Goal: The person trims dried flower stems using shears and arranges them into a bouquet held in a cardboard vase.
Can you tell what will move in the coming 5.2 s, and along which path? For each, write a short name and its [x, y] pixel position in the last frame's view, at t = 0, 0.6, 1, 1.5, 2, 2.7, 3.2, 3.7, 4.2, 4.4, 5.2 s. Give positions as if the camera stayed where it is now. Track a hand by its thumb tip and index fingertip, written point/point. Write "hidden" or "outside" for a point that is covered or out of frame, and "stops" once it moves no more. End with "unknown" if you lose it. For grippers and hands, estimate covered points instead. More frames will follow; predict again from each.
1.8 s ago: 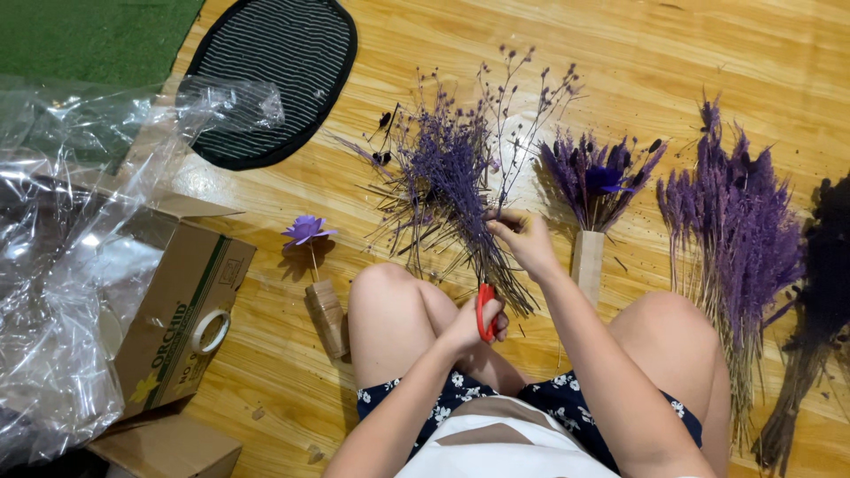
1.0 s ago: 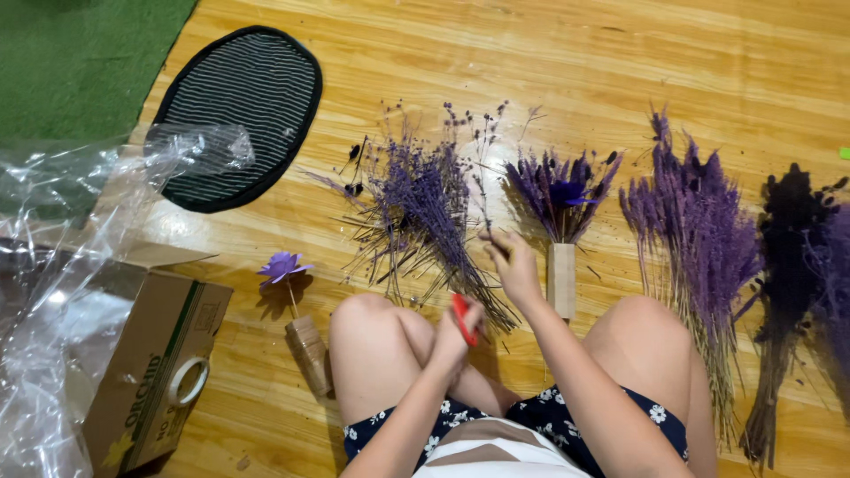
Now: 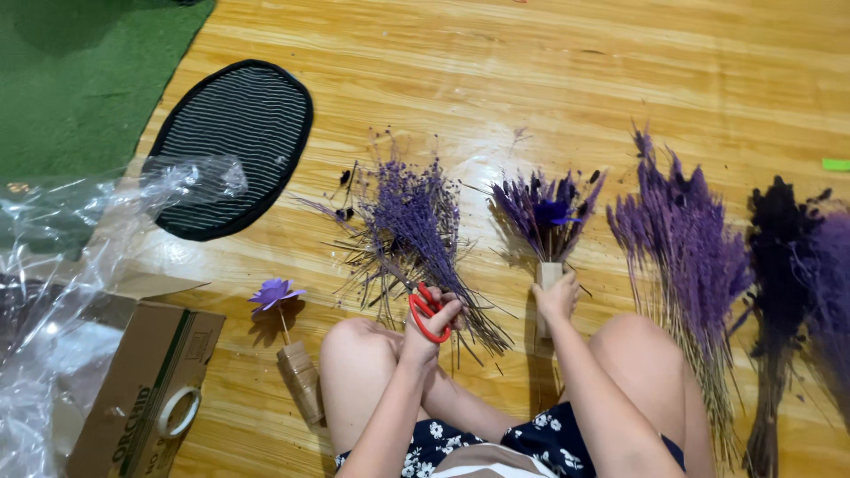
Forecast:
red-handled shears: [420, 304] [435, 250] [446, 245] [448, 255] [466, 274] [463, 281] [428, 296] [447, 298] [451, 319] [444, 323] [434, 322]
cardboard vase with purple bouquet: [550, 252] [524, 252] [506, 266] [504, 271] [508, 275] [509, 272] [557, 245] [547, 249] stops
dried sprig with round buds: hidden [459, 118] [464, 122] [482, 127] [529, 130] [508, 135] hidden hidden hidden hidden hidden
left hand: [460, 303]/[440, 297] [479, 242]/[454, 241] [488, 228]/[460, 229] [490, 244]/[463, 243] [500, 260]/[478, 258] [490, 265]/[471, 269] [451, 303]/[432, 298] [468, 307]/[449, 299] [475, 318]/[455, 315] [470, 317]/[450, 315] [459, 310]/[443, 309]
right hand: [532, 286]/[568, 272] [513, 304]/[509, 276] [506, 323]/[494, 287] [505, 325]/[492, 290] [505, 327]/[495, 295] [502, 324]/[497, 294] [538, 275]/[573, 262] [530, 279]/[570, 263] [455, 291]/[458, 276] [454, 307]/[452, 294] [468, 311]/[463, 307]

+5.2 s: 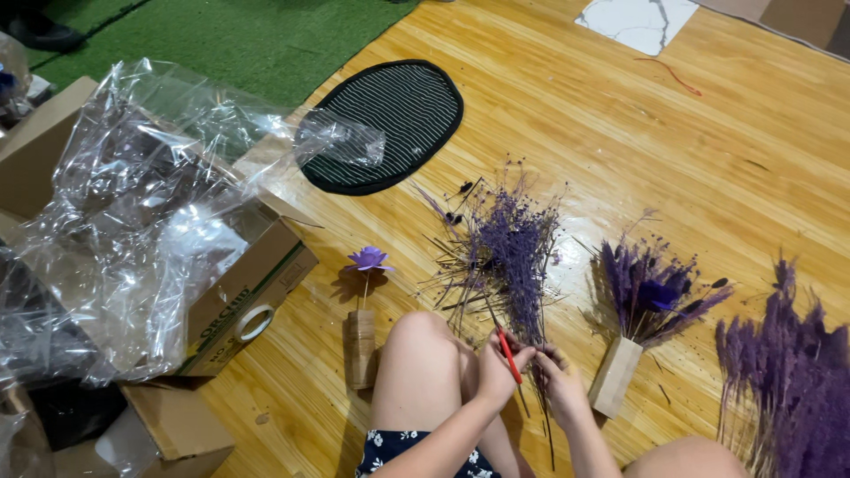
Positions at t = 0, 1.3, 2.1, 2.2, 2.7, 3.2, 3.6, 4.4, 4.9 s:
red-handled shears: [505, 349] [504, 343] [522, 359] [524, 361] [510, 350] [512, 355] [507, 342] [498, 346] [544, 417]
branching dried sprig with round buds: hidden [540, 326] [567, 317] [566, 303] [582, 286] [598, 275] [591, 276] [580, 278] [636, 273]
left hand: [533, 349]/[518, 342] [535, 351]/[518, 339] [552, 369]/[537, 357] [554, 371]/[540, 359] [542, 359]/[527, 345] [545, 371]/[533, 352] [538, 350]/[525, 335] [525, 346]/[518, 339] [567, 429]/[557, 446]
right hand: [537, 355]/[534, 349] [539, 347]/[537, 338] [569, 313]/[566, 313] [566, 303]/[558, 310] [588, 309]/[580, 311] [580, 289]/[583, 283] [559, 319]/[575, 294] [566, 339]/[575, 332] [577, 321]/[591, 320]

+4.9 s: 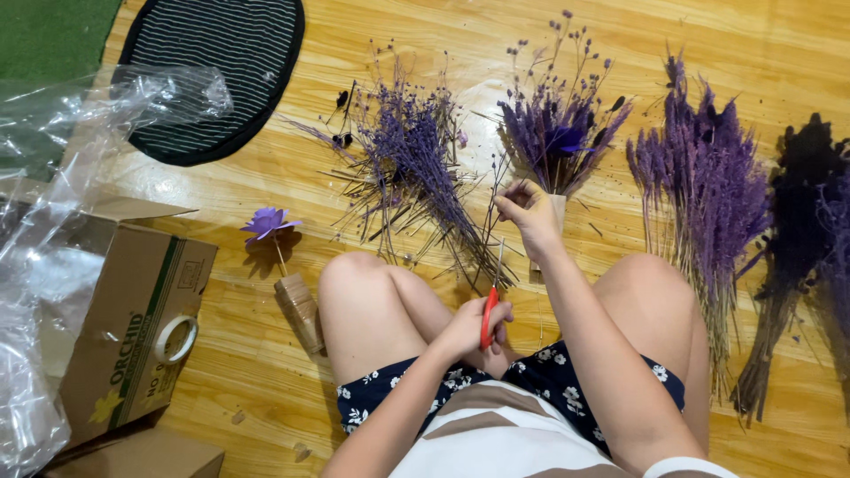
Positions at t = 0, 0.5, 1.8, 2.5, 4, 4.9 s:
red-handled shears: [491, 303] [483, 290] [470, 299] [440, 248] [449, 255] [495, 295]
branching dried sprig with round buds: [535, 126] [512, 136] [499, 144] [489, 196] [541, 134] [527, 131]
left hand: [514, 305]/[511, 322] [503, 289]/[505, 303] [489, 298]/[483, 300] [468, 238]/[447, 234] [473, 247]/[460, 247] [507, 305]/[498, 311]
right hand: [495, 199]/[508, 192] [484, 212]/[499, 204] [498, 215]/[496, 203] [477, 239]/[476, 227] [495, 185]/[499, 182] [494, 186]/[499, 182]

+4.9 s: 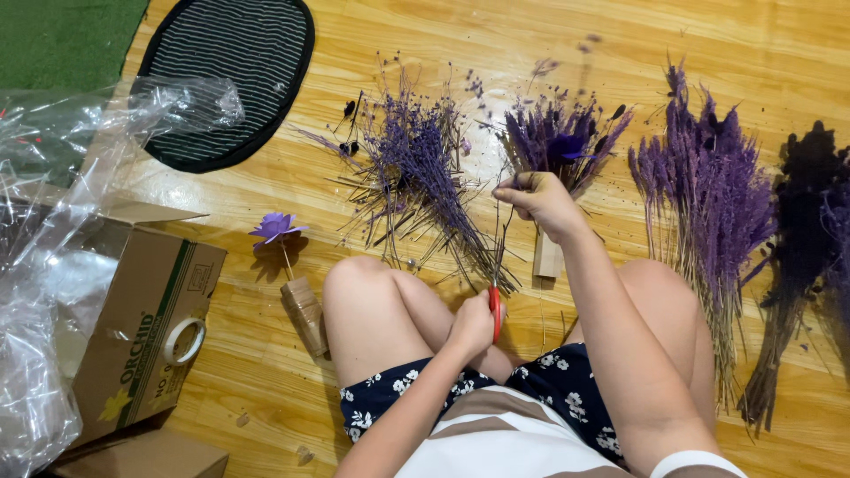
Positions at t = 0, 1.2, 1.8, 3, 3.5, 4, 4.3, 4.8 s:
red-handled shears: [495, 300] [469, 262] [459, 263] [506, 292] [505, 290] [510, 307] [508, 307] [499, 309]
branching dried sprig with round buds: [525, 139] [512, 198] [527, 201] [523, 147] [520, 148] [526, 156] [522, 189] hidden
left hand: [507, 310]/[498, 316] [496, 256]/[479, 251] [470, 268]/[459, 261] [511, 305]/[492, 294] [510, 304]/[492, 294] [502, 319]/[495, 311] [491, 303]/[490, 301] [513, 268]/[514, 260]
right hand: [493, 192]/[498, 188] [481, 225]/[486, 224] [522, 217]/[511, 214] [520, 181]/[502, 179] [514, 184]/[497, 181] [526, 189]/[509, 188] [522, 209]/[509, 209] [547, 202]/[556, 189]

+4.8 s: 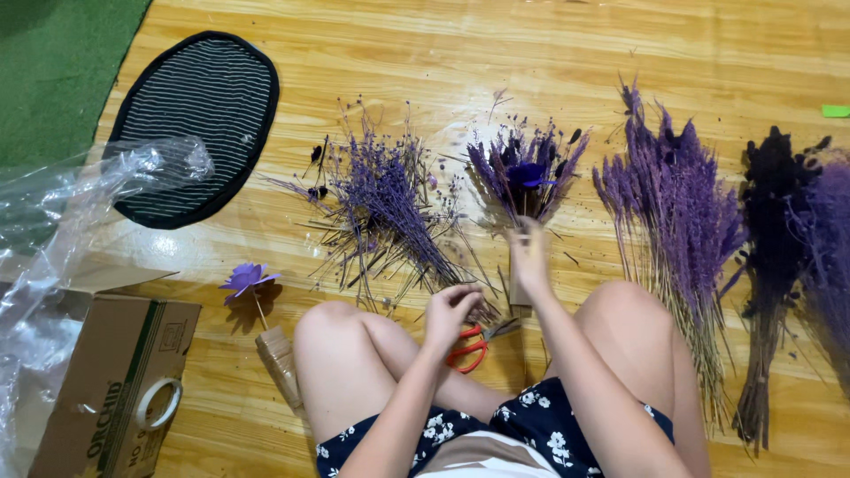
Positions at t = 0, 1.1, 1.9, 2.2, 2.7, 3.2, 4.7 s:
cardboard vase with purple bouquet: [526, 215] [522, 235] [503, 245] [496, 245] [491, 252] [490, 254] [497, 251]
branching dried sprig with round buds: hidden [409, 125] [387, 129] [391, 117] [392, 130] [382, 143] [420, 146]
left hand: [482, 297]/[482, 288] [470, 224]/[471, 220] [460, 253]/[463, 258] [448, 254]/[456, 255] [443, 254]/[445, 261] [450, 255]/[455, 254] [473, 264]/[476, 260]
right hand: [509, 228]/[518, 214] [491, 290]/[524, 262] [477, 300]/[512, 270] [475, 305]/[504, 269] [468, 296]/[500, 270] [463, 299]/[488, 280] [477, 290]/[505, 270]

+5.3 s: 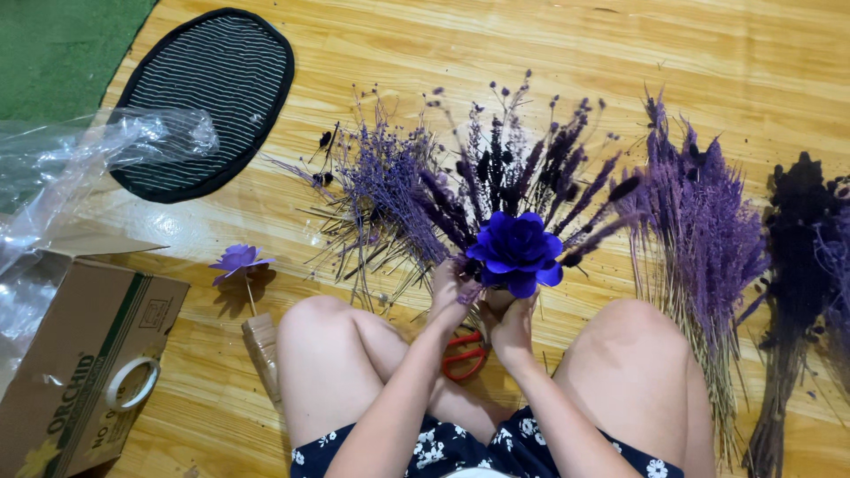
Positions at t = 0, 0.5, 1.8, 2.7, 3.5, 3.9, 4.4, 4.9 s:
cardboard vase with purple bouquet: [509, 262] [514, 266] [563, 220] [541, 226] [531, 235] [528, 237] stops
small dried purple sprig: hidden hidden [470, 202] [465, 183] [462, 192] hidden hidden hidden
left hand: [491, 267]/[489, 265] [486, 282]/[484, 272] [490, 252]/[486, 251] [468, 198]/[466, 207] [485, 225]/[472, 205] [493, 241]/[485, 233] [493, 253]/[493, 241] [494, 257]/[498, 254]
right hand: [481, 300]/[518, 279] [489, 304]/[529, 282] [519, 269]/[569, 243] [493, 277]/[539, 245] [481, 282]/[520, 255] stops

